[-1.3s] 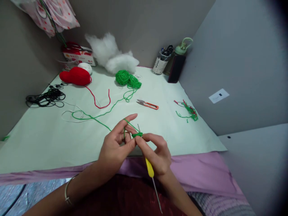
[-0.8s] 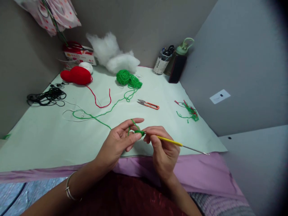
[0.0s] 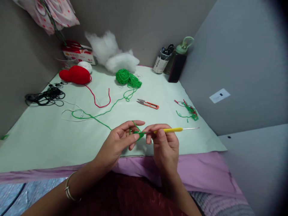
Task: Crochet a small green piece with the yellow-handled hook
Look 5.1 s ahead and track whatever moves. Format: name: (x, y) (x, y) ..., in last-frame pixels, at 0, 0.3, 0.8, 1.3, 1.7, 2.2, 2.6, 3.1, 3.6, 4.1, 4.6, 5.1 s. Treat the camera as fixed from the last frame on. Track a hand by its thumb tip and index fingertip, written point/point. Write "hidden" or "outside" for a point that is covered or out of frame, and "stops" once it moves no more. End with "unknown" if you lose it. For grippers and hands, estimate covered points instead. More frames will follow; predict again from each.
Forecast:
yellow-handled crochet hook: (168, 130) (177, 135) (177, 146) (166, 152) (169, 134) (169, 147) (177, 143) (172, 145) (168, 130) (165, 157) (169, 140) (170, 136)
small green crochet piece: (140, 135) (137, 135) (137, 132) (139, 134) (141, 135) (134, 133) (136, 132) (137, 133) (140, 136) (136, 134) (139, 135) (140, 136)
right hand: (158, 128)/(151, 130) (159, 132)/(151, 133) (157, 137)/(149, 134) (149, 139)/(143, 134) (154, 130)/(148, 129) (149, 140)/(141, 136) (159, 136)/(151, 134) (152, 136)/(146, 132) (158, 128)/(150, 129) (146, 143)/(139, 137) (151, 133)/(145, 133) (153, 132)/(147, 133)

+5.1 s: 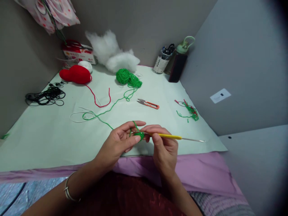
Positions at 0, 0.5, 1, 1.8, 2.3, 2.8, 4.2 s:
yellow-handled crochet hook: (170, 136) (173, 146) (170, 155) (172, 146) (170, 130) (154, 164) (172, 133)
left hand: (144, 136)/(145, 124) (144, 132)/(142, 120) (146, 135)/(143, 117) (146, 134)/(142, 117) (144, 135)/(141, 117) (146, 134)/(145, 120) (140, 134)/(141, 124)
right hand: (153, 132)/(147, 133) (152, 137)/(147, 133) (149, 141)/(144, 135) (153, 137)/(147, 134) (162, 129)/(153, 131) (147, 144)/(139, 139) (158, 131)/(150, 132)

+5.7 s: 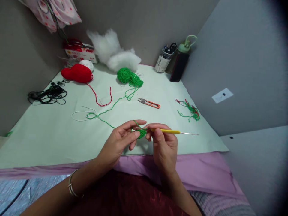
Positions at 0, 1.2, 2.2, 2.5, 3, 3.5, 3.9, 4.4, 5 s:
yellow-handled crochet hook: (168, 131) (170, 139) (160, 125) (139, 159) (160, 139) (160, 134) (163, 126) (155, 155) (154, 149)
small green crochet piece: (142, 133) (136, 132) (129, 131) (127, 132) (133, 132) (133, 135) (131, 134) (134, 136) (133, 133)
left hand: (143, 131)/(146, 123) (143, 132)/(141, 116) (132, 131)/(134, 122) (134, 132)/(130, 114) (137, 131)/(135, 116) (137, 131)/(138, 121) (135, 132)/(136, 121) (136, 132)/(139, 120) (135, 127)/(139, 121)
right hand: (154, 128)/(148, 127) (148, 132)/(141, 129) (150, 123)/(142, 127) (134, 140)/(124, 133) (139, 133)/(132, 129) (145, 130)/(138, 129) (153, 125)/(144, 130) (142, 140)/(134, 133) (142, 137)/(136, 131)

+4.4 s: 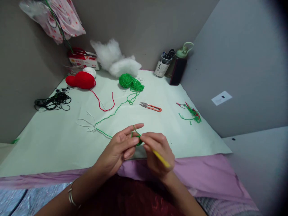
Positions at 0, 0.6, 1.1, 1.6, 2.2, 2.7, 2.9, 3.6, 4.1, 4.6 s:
yellow-handled crochet hook: (162, 160) (160, 154) (166, 130) (170, 153) (169, 142) (169, 138) (167, 132) (156, 161) (154, 157) (164, 134)
right hand: (148, 144)/(140, 138) (147, 141)/(142, 135) (158, 128)/(151, 132) (151, 143)/(142, 142) (152, 135)/(145, 135) (154, 134)/(146, 134) (154, 130)/(146, 132) (145, 144)/(138, 138) (141, 141)/(135, 136) (152, 131)/(146, 131)

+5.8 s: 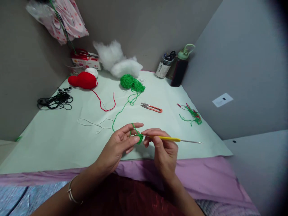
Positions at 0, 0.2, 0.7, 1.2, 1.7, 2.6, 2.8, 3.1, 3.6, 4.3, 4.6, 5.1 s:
yellow-handled crochet hook: (169, 139) (175, 138) (158, 159) (172, 138) (171, 136) (169, 130) (174, 134) (161, 166) (173, 144) (159, 128) (155, 128) (167, 131)
small green crochet piece: (140, 139) (137, 138) (139, 140) (144, 140) (142, 141) (141, 141) (139, 139) (138, 139) (140, 138) (144, 138) (146, 140) (142, 139)
left hand: (143, 135)/(143, 124) (140, 135)/(140, 124) (145, 136)/(143, 122) (145, 138)/(146, 127) (145, 139)/(147, 123) (142, 137)/(145, 126) (143, 139)/(144, 126) (143, 141)/(140, 121) (146, 139)/(144, 123) (148, 142)/(150, 127) (150, 148)/(151, 127) (146, 141)/(147, 126)
right hand: (154, 134)/(146, 134) (160, 135)/(152, 136) (144, 141)/(138, 137) (154, 133)/(147, 133) (158, 133)/(151, 135) (163, 129)/(154, 135) (162, 133)/(153, 137) (145, 147)/(137, 144) (152, 137)/(145, 135) (155, 126)/(149, 130) (153, 125)/(147, 129) (160, 128)/(152, 133)

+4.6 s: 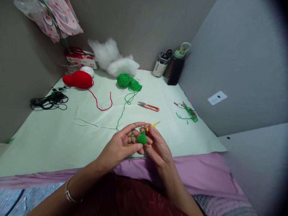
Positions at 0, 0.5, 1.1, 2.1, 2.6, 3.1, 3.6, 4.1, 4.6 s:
yellow-handled crochet hook: (152, 127) (163, 129) (174, 137) (163, 105) (153, 108) (148, 108) (149, 110) (172, 120) (172, 137)
small green crochet piece: (142, 139) (139, 138) (140, 142) (150, 114) (148, 116) (140, 112) (139, 115) (139, 124) (140, 133)
left hand: (147, 146)/(148, 125) (142, 139)/(144, 125) (141, 146)/(141, 121) (143, 110)/(145, 97) (148, 118)/(143, 98) (139, 109)/(141, 99) (136, 106)/(142, 103) (140, 123)/(140, 105) (144, 133)/(142, 108)
right hand: (149, 123)/(144, 128) (156, 127)/(148, 132) (165, 138)/(156, 143) (166, 98)/(158, 102) (152, 103)/(150, 105) (151, 101)/(147, 107) (150, 102)/(146, 106) (160, 114)/(150, 117) (149, 128)/(146, 127)

